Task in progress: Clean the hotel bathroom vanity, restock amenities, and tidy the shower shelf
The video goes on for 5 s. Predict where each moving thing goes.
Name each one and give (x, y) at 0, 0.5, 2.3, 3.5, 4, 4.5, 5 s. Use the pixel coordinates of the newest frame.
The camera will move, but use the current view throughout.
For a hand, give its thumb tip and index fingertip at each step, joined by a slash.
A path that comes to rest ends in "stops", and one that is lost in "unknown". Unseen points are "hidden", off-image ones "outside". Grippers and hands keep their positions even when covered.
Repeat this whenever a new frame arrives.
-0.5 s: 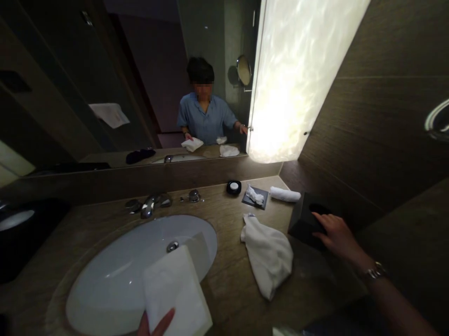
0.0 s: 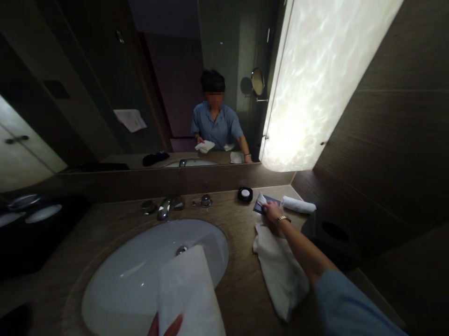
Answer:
black tissue box: (331, 241) (331, 241) (230, 299) (245, 250) (231, 256) (219, 261) (265, 200)
loose white towel: (281, 271) (281, 271) (281, 271) (281, 271) (283, 260) (328, 236) (328, 236)
crumpled white tissue: (262, 202) (240, 315) (240, 315) (240, 315) (240, 315) hidden hidden
right hand: (266, 207)/(260, 205) (287, 259)/(279, 240) (259, 327)/(250, 277) (272, 254)/(265, 227) (270, 264)/(264, 243) (265, 289)/(260, 251) (273, 204)/(265, 184)

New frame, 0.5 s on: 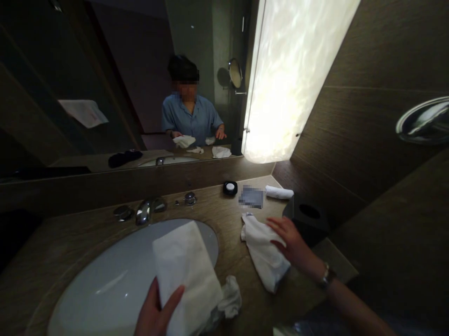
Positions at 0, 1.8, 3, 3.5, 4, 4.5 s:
black tissue box: (306, 220) (223, 288) (234, 241) (220, 249) (209, 256) (250, 192)
loose white towel: (265, 250) (265, 250) (265, 250) (268, 244) (305, 215) (305, 215)
right hand: (272, 242)/(264, 227) (252, 304)/(240, 264) (259, 240)/(251, 217) (257, 250)/(251, 232) (254, 272)/(248, 240) (256, 195)/(248, 177)

